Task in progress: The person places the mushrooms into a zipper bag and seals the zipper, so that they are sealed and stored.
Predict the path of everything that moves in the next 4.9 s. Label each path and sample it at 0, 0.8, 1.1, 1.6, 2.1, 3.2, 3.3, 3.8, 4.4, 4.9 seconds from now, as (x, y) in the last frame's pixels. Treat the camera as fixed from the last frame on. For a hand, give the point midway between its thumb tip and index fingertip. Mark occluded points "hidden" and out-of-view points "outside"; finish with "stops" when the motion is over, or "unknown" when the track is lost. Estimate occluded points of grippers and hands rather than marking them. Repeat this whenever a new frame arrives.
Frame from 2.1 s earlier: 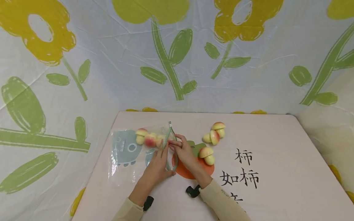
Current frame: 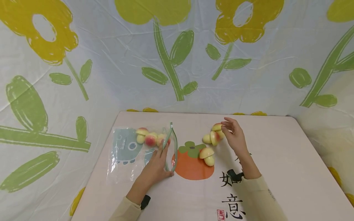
yellow and red toy mushroom: (218, 130) (218, 130) (218, 130) (219, 129) (218, 129) (214, 125) (212, 126) (197, 131) (181, 140) (177, 142)
right hand: (225, 122) (226, 122) (224, 124) (223, 126) (223, 126) (218, 122) (216, 123) (201, 129) (183, 137) (179, 138)

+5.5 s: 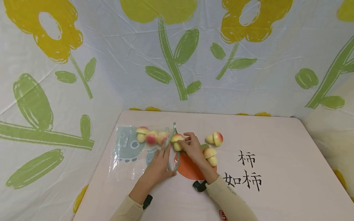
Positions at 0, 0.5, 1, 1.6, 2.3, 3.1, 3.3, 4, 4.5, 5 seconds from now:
yellow and red toy mushroom: (178, 142) (176, 146) (175, 150) (172, 148) (168, 147) stops
right hand: (182, 137) (182, 139) (185, 144) (181, 147) (181, 145) (206, 139) (213, 136) (227, 130) (227, 131) (224, 134)

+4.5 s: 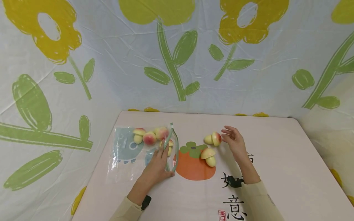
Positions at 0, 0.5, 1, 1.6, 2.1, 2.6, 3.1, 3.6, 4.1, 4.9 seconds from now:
yellow and red toy mushroom: (213, 139) (213, 139) (213, 139) (213, 139) (213, 138) (208, 137) (187, 142) (181, 147) (179, 146) (177, 147)
right hand: (225, 131) (222, 134) (218, 136) (217, 136) (218, 135) (212, 134) (190, 139) (184, 144) (182, 143) (180, 144)

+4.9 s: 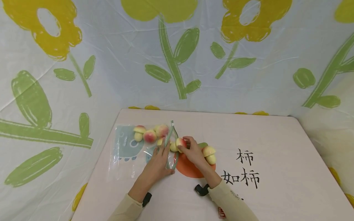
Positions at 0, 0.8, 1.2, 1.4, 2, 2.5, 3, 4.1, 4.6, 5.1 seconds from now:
yellow and red toy mushroom: (178, 145) (175, 145) (173, 145) (173, 145) (170, 144) stops
right hand: (181, 142) (178, 142) (177, 142) (177, 141) (183, 140) (182, 140) (187, 137) (214, 137) (214, 144) (211, 148)

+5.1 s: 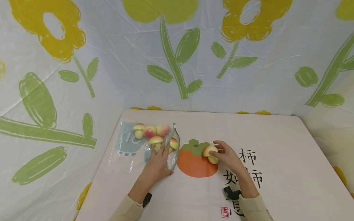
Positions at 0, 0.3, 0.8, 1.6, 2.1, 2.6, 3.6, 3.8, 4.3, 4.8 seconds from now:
yellow and red toy mushroom: (211, 154) (211, 155) (210, 154) (208, 151) (196, 147) (187, 144) (180, 151) (180, 150) (177, 148) (173, 146)
right hand: (213, 148) (213, 149) (212, 148) (211, 145) (201, 142) (190, 138) (182, 147) (182, 144) (180, 142) (177, 141)

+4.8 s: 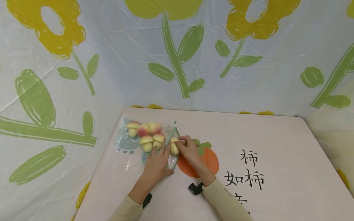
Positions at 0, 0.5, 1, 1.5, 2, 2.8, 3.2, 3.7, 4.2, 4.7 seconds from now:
yellow and red toy mushroom: (174, 146) (170, 152) (167, 150) stops
left hand: (173, 158) (173, 158) (174, 158) (176, 158) (176, 153) (172, 125) (174, 118) (178, 117) (178, 120) (179, 121)
right hand: (178, 141) (178, 144) (184, 142) (190, 141) (191, 140) (190, 135) (187, 130) (183, 125) (181, 124) (180, 126)

